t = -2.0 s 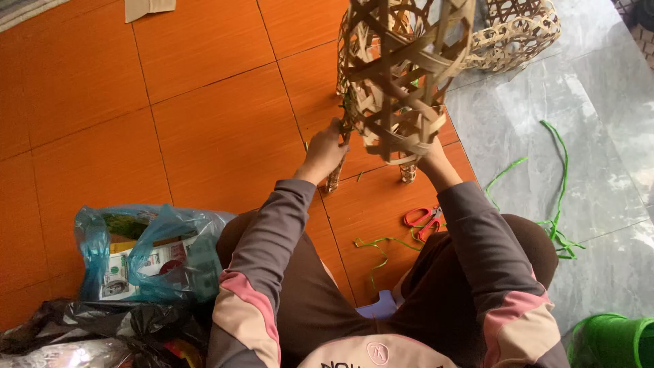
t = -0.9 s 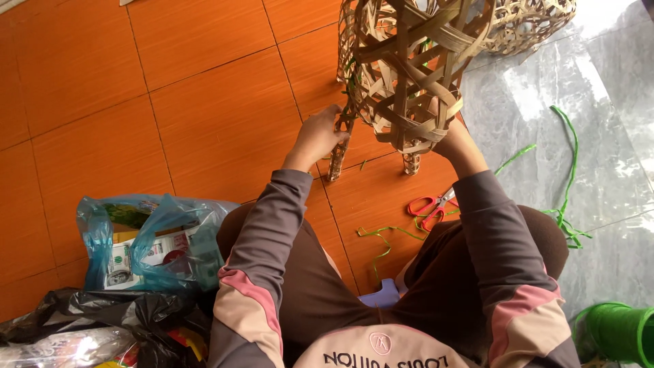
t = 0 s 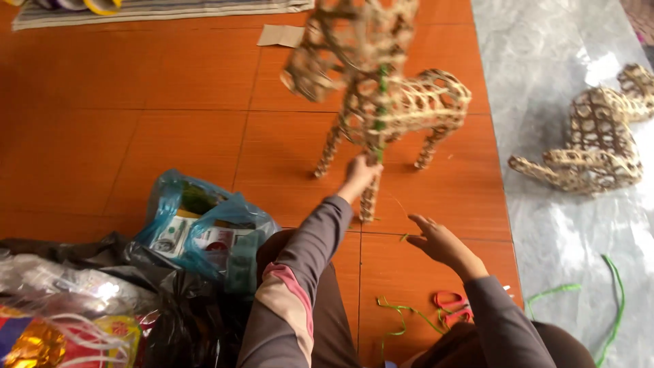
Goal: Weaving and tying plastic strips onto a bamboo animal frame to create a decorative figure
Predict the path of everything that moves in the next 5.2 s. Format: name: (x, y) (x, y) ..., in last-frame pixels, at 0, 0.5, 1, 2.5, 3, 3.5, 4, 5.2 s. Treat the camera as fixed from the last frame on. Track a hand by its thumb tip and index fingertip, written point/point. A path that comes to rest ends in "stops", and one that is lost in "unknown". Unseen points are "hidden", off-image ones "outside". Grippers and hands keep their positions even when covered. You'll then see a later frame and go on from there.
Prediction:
bamboo horse frame with green ties: (383, 107) (234, 87) (235, 90) (323, 99) (347, 112) (428, 137) (422, 135) (422, 135)
thin green plastic strip: (401, 311) (401, 311) (401, 311) (401, 311) (401, 311) (401, 311) (401, 311) (382, 302)
left hand: (384, 167)/(378, 163) (267, 141)/(261, 138) (265, 146)/(261, 145) (310, 161)/(302, 151) (320, 169)/(319, 160) (389, 212)/(382, 200) (354, 224)/(350, 207) (382, 252)/(389, 237)
right hand: (408, 240)/(408, 216) (424, 253)/(421, 232) (421, 254)/(419, 233) (422, 247)/(421, 231) (434, 257)/(435, 242) (445, 270)/(449, 260) (480, 303)/(482, 308) (374, 260)/(376, 274)

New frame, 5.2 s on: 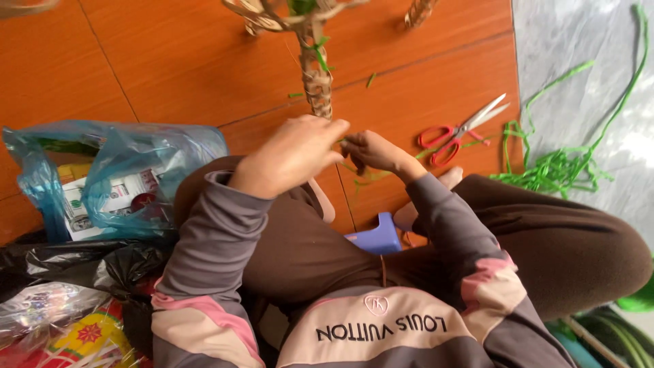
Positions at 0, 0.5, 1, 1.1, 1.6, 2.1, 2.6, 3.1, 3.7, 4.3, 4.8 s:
bamboo horse frame with green ties: (307, 15) (307, 15) (307, 15) (307, 15) (307, 15) (307, 15) outside outside outside outside outside
thin green plastic strip: (366, 176) (379, 119) (420, 83) (422, 95) (368, 85) (371, 91) (338, 47) (335, 44) (333, 47) (339, 86) (357, 100)
left hand: (342, 158)/(346, 129) (359, 119)/(349, 131) (346, 158)/(327, 167) (351, 165)/(332, 173) (366, 117)/(363, 107) (284, 54)/(285, 34) (283, 32)/(286, 10) (293, 35)/(298, 14) (285, 27)/(306, 26) (281, 14)/(302, 10) (289, 4)/(296, 6)
right hand: (341, 145)/(348, 160) (372, 162)/(354, 139) outside/(624, 22) outside/(647, 21) (365, 105)/(369, 106) (358, 74)/(360, 78) (333, 71)/(338, 69) (341, 70)/(344, 70) (323, 50)/(328, 47) (308, 38)/(318, 36) (320, 35)/(330, 29)

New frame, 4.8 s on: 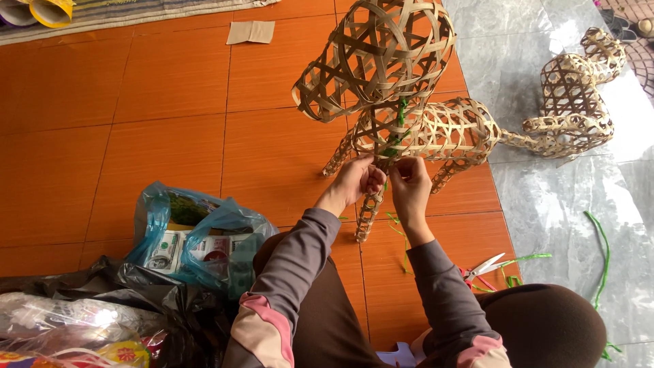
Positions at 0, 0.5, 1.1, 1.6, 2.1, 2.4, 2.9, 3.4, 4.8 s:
bamboo horse frame with green ties: (411, 127) (412, 128) (409, 128) (412, 130) (404, 126) (420, 131) (434, 131) (424, 127) (416, 123)
thin green plastic strip: (394, 220) (404, 223) (400, 225) (401, 224) (404, 223) (423, 241) (389, 216) (372, 214) (391, 215)
left hand: (373, 154)/(375, 156) (375, 154)/(383, 161) (372, 152)/(377, 158) (354, 158)/(355, 161) (394, 171)/(393, 169) (380, 178)/(381, 177) (383, 183)/(384, 178) (391, 169)/(386, 174) (387, 182)/(392, 183)
right hand: (392, 165)/(398, 163) (384, 164)/(392, 165) (380, 160)/(383, 165) (390, 166)/(393, 161) (390, 175)/(397, 150) (395, 184)/(389, 157) (406, 185)/(401, 182) (397, 171)/(394, 158) (403, 174)/(401, 175)

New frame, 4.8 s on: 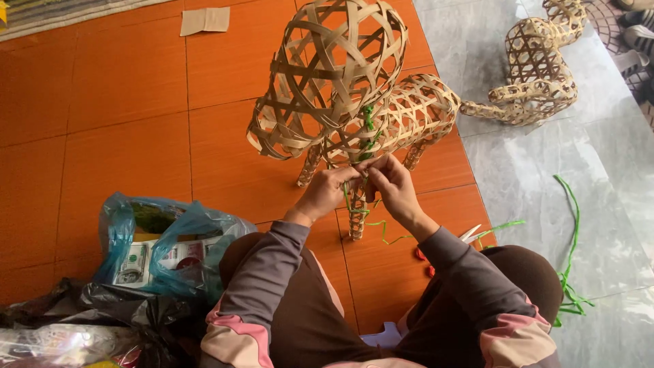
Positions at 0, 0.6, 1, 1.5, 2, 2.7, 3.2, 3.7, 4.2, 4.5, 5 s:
thin green plastic strip: (363, 215) (371, 215) (375, 213) (360, 192) (377, 228) (367, 222) (368, 220) (368, 221) (362, 217) (369, 223) (369, 222)
left hand: (357, 179)/(362, 180) (359, 177)/(363, 177) (352, 177)/(356, 174) (349, 172)/(352, 174) (342, 175)/(335, 166) (339, 171)/(334, 158) stops
right hand: (370, 171)/(368, 172) (372, 178)/(367, 177) (357, 192)/(363, 191) (354, 175)/(351, 169) (347, 174)/(347, 171) stops

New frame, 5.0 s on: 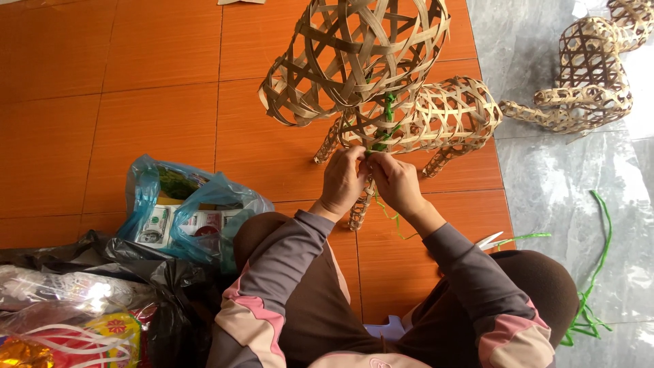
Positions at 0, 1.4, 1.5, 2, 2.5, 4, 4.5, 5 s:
bamboo horse frame with green ties: (404, 114) (398, 117) (394, 118) (387, 112) (390, 110) (414, 121) (407, 121) (374, 95)
red-handled scissors: (482, 245) (482, 245) (482, 245) (471, 253) (472, 253) (395, 192) (448, 235) (485, 260)
thin green plastic strip: (390, 215) (413, 234) (413, 238) (383, 220) (382, 216) (399, 242) (385, 242) (395, 234)
left hand: (364, 160)/(365, 149) (367, 165)/(369, 165) (379, 168)/(368, 168) (373, 168)/(369, 174) (374, 166)/(369, 174) (369, 192)/(367, 198) (361, 205)/(345, 206) (360, 163)/(348, 165)
right hand: (372, 162)/(371, 159) (370, 183)/(370, 178) (360, 203)/(359, 204) (470, 252)/(480, 255) (451, 255)/(478, 258) (396, 206)/(385, 192) (449, 244)/(445, 251) (483, 240)/(482, 237)

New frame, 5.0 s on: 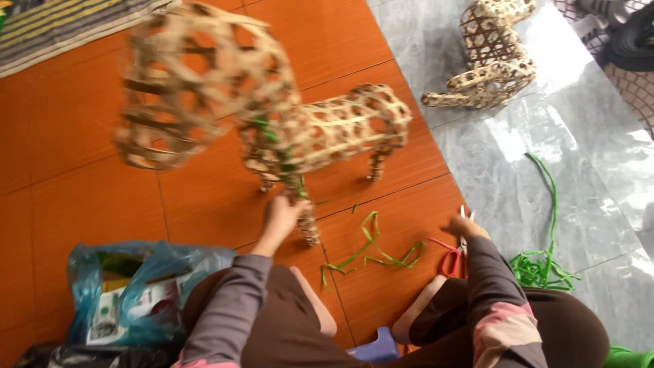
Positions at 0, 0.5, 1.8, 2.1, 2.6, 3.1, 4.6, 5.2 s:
bamboo horse frame with green ties: (301, 133) (168, 120) (184, 142) stops
two-legged bamboo animal frame: (494, 56) (485, 30) (407, 141) (424, 154) (404, 162) (387, 111) (475, 151) (428, 134)
left hand: (310, 198)/(299, 202) (216, 174)/(202, 178) (320, 129)/(338, 108) (307, 118)/(331, 107) (304, 123)/(326, 105) (297, 123)/(311, 109) (341, 136)/(355, 144) (334, 135)/(345, 137)
right hand: (453, 230)/(452, 227) (438, 88)/(453, 72) (567, 208)/(579, 205) (584, 175)/(564, 174) (478, 179)/(471, 170) (603, 165)/(606, 156) (437, 160)/(439, 159) (425, 168)/(432, 158)

